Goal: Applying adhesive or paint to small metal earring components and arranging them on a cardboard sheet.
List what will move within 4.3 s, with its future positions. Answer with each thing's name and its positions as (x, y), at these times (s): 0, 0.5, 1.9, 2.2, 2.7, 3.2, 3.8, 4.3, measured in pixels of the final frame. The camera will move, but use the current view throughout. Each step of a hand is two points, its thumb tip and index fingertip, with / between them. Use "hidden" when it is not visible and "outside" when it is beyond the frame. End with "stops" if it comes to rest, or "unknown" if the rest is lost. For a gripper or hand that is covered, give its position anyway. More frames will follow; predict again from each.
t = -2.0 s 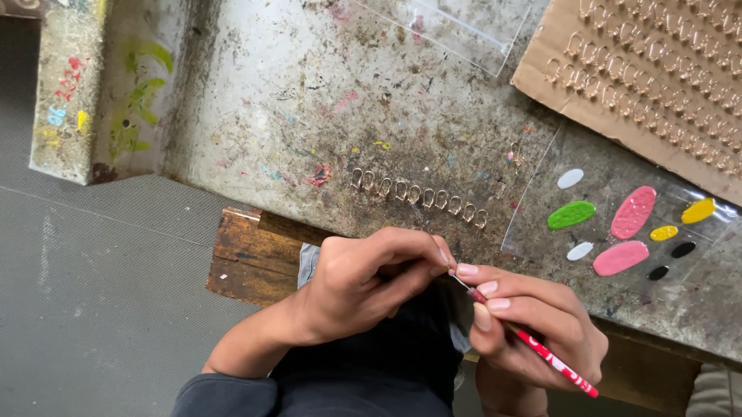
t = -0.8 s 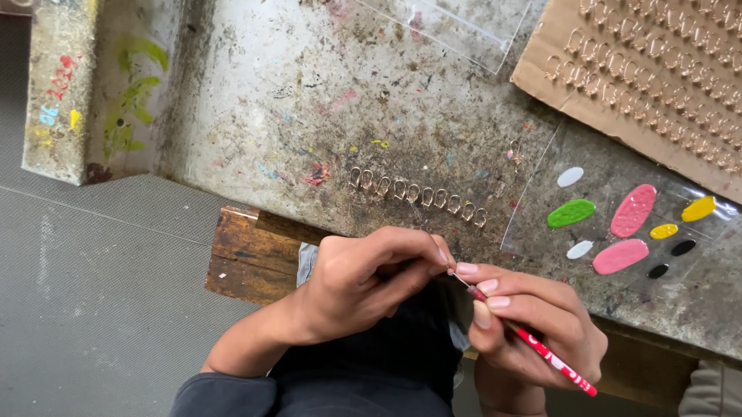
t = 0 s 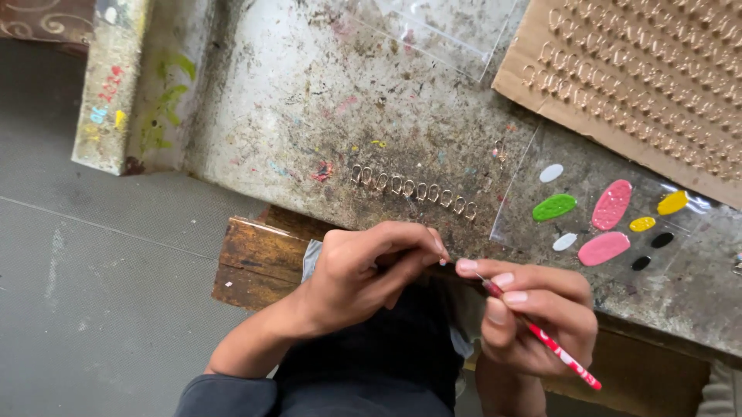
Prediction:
red fine-tipped brush: (543, 336) (626, 361) (610, 356) (609, 355) (618, 348) (660, 249) (644, 221) (569, 335)
small gold earring hoop: (443, 262) (472, 184) (487, 185) stops
small gold earring hoop: hidden hidden hidden hidden (509, 172) (477, 300) (474, 278) (467, 268)
left hand: (430, 257)/(438, 250) (473, 176)/(475, 175) (499, 149)/(511, 152) (503, 134)/(506, 138) (502, 165)/(510, 158) (458, 297)/(467, 301) (456, 278)/(463, 272) (455, 261)/(459, 258)
right hand: (499, 302)/(516, 300) (597, 323)/(615, 320) (579, 310)/(596, 318) (576, 306)/(595, 315) (588, 303)/(606, 308) (600, 211)/(627, 218) (591, 187)/(609, 192) (510, 303)/(523, 311)

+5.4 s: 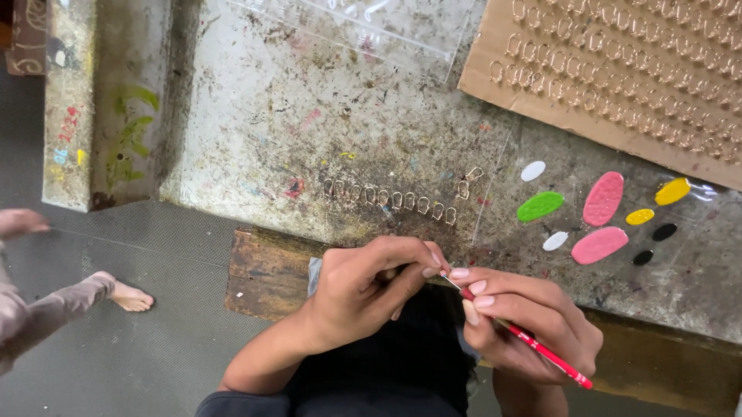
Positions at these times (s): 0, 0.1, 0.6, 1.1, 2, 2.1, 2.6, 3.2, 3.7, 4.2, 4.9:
red fine-tipped brush: (524, 337) (525, 337) (524, 336) (523, 337) (518, 338) (519, 337) (520, 336) (520, 335) (520, 335) (522, 336) (573, 374)
small gold earring hoop: (443, 273) (443, 274) (444, 273) (444, 274) (443, 274) (443, 274) (442, 273) (442, 274) (442, 273) (441, 274) (439, 177)
left hand: (427, 268)/(430, 262) (428, 267)/(431, 261) (426, 268)/(430, 259) (428, 268)/(431, 259) (426, 271)/(431, 261) (425, 271)/(431, 260) (425, 271)/(431, 260) (425, 270)/(430, 259) (424, 269)/(429, 258) (424, 269)/(430, 259) (436, 172)/(441, 175)
right hand: (471, 300)/(483, 305) (471, 300)/(483, 305) (472, 297)/(484, 302) (470, 308)/(484, 306) (465, 310)/(477, 303) (466, 309)/(479, 304) (467, 308)/(480, 303) (468, 304)/(481, 302) (467, 307)/(481, 302) (468, 305)/(484, 303) (530, 331)/(547, 336)

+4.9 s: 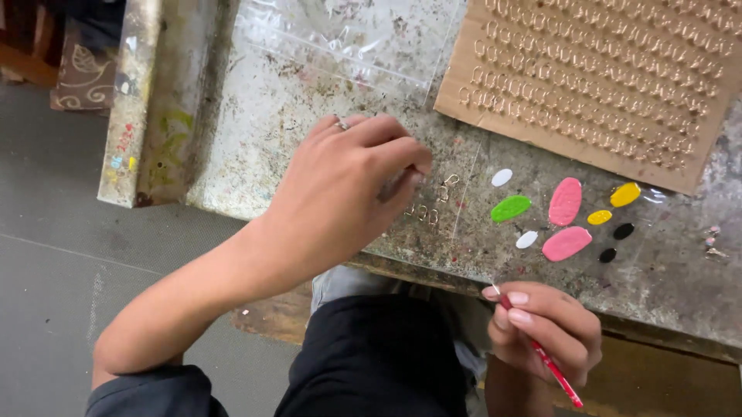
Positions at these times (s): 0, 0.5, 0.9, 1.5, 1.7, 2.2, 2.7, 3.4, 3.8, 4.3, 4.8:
red fine-tipped brush: (540, 350) (549, 348) (551, 348) (553, 347) (551, 345) (566, 340) (593, 267) (575, 221) (513, 322) (499, 318) (493, 316)
small gold earring hoop: (420, 180) (434, 190) stops
small gold earring hoop: (451, 181) (451, 181) (451, 181) hidden hidden hidden (433, 291) (429, 280) (425, 270) stops
left hand: (415, 174)/(419, 176) (434, 184)/(435, 185) (452, 171)/(449, 176) (457, 178)/(434, 178) (463, 177)/(437, 179) (468, 233)/(452, 226) (425, 291)/(431, 289) (417, 271)/(419, 272) (412, 265)/(413, 264) stops
right hand: (502, 313)/(518, 318) (510, 309)/(527, 316) (513, 311)/(527, 319) (515, 310)/(528, 317) (513, 309)/(530, 315) (531, 300)/(541, 310) (550, 233)/(569, 241) (530, 192)/(542, 195) (464, 291)/(475, 300) (456, 291)/(466, 293) (449, 291)/(462, 291)

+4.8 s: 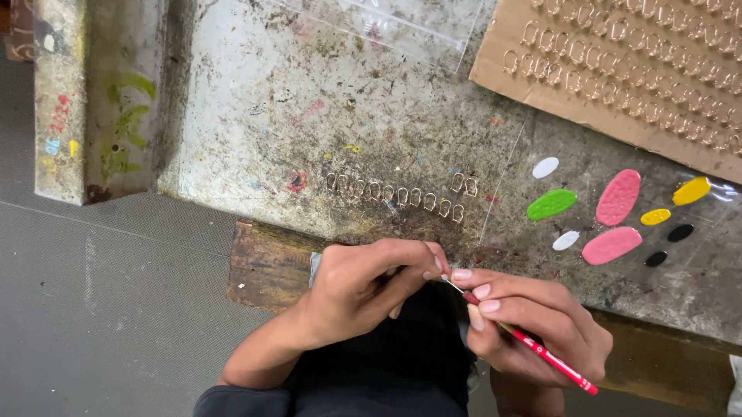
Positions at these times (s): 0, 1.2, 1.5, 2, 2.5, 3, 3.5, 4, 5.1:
red fine-tipped brush: (527, 341) (522, 341) (524, 342) (522, 340) (523, 340) (522, 339) (528, 342) (623, 394) outside
small gold earring hoop: (444, 277) (442, 277) (441, 277) (441, 277) (441, 277) (441, 277) (441, 278) (426, 190) hidden
left hand: (425, 271)/(432, 267) (424, 274)/(431, 265) (424, 274)/(431, 264) (423, 274)/(432, 263) (423, 276)/(432, 264) (421, 275)/(432, 265) (422, 274)/(433, 269) (418, 186)/(421, 185) (699, 263)/(741, 271)
right hand: (474, 307)/(489, 307) (469, 312)/(484, 307) (469, 310)/(487, 309) (469, 312)/(486, 307) (470, 307)/(487, 308) (471, 311)/(487, 305) (479, 311)/(494, 307) (589, 359)/(610, 353) (603, 386)/(611, 393)

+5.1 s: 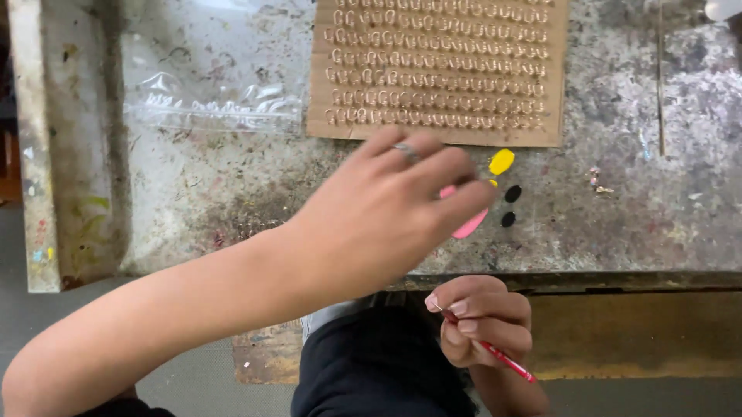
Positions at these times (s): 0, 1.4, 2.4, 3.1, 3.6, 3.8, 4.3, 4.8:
red fine-tipped brush: (489, 346) (508, 334) (493, 322) (434, 197) (430, 194) (472, 225) (408, 308) (406, 304)
small gold earring hoop: hidden hidden hidden (347, 290) (343, 287) (338, 281) (338, 273) (341, 271)
left hand: (457, 205)/(474, 202) (489, 153)/(499, 174) (328, 174)/(334, 167) (344, 287)/(341, 281) (339, 285)/(333, 283) (329, 277)/(329, 281) (326, 273)/(330, 270) (329, 272)/(332, 269)
right hand: (458, 322)/(470, 328) (480, 310)/(489, 315) (466, 300)/(491, 306) (404, 184)/(408, 187) (400, 182)/(405, 183) (435, 203)/(450, 208) (370, 290)/(383, 288) (369, 284)/(382, 287)

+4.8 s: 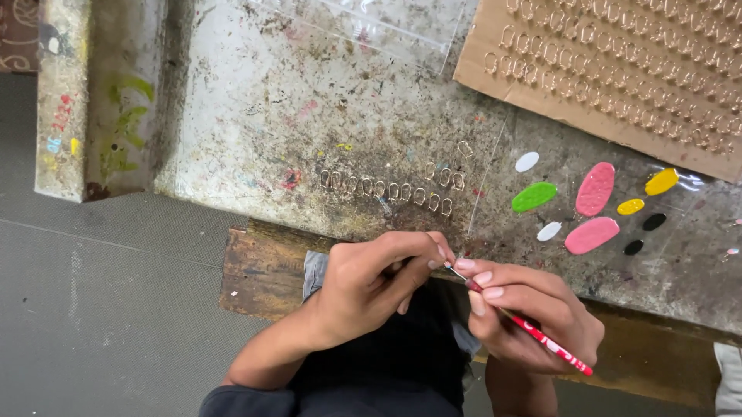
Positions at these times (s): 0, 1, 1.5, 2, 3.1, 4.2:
red fine-tipped brush: (527, 327) (522, 327) (519, 327) (518, 327) (519, 327) (593, 377)
small gold earring hoop: (448, 264) (444, 263) (444, 263) (444, 264) (444, 265) (438, 284)
left hand: (431, 260)/(436, 258) (427, 261)/(433, 256) (426, 259)/(433, 256) (426, 260)/(433, 257) (426, 261)/(434, 255) (414, 276)/(428, 274)
right hand: (478, 287)/(494, 296) (473, 289)/(490, 295) (470, 291)/(486, 297) (471, 292)/(487, 297) (472, 291)/(490, 298) (562, 347)/(582, 344)

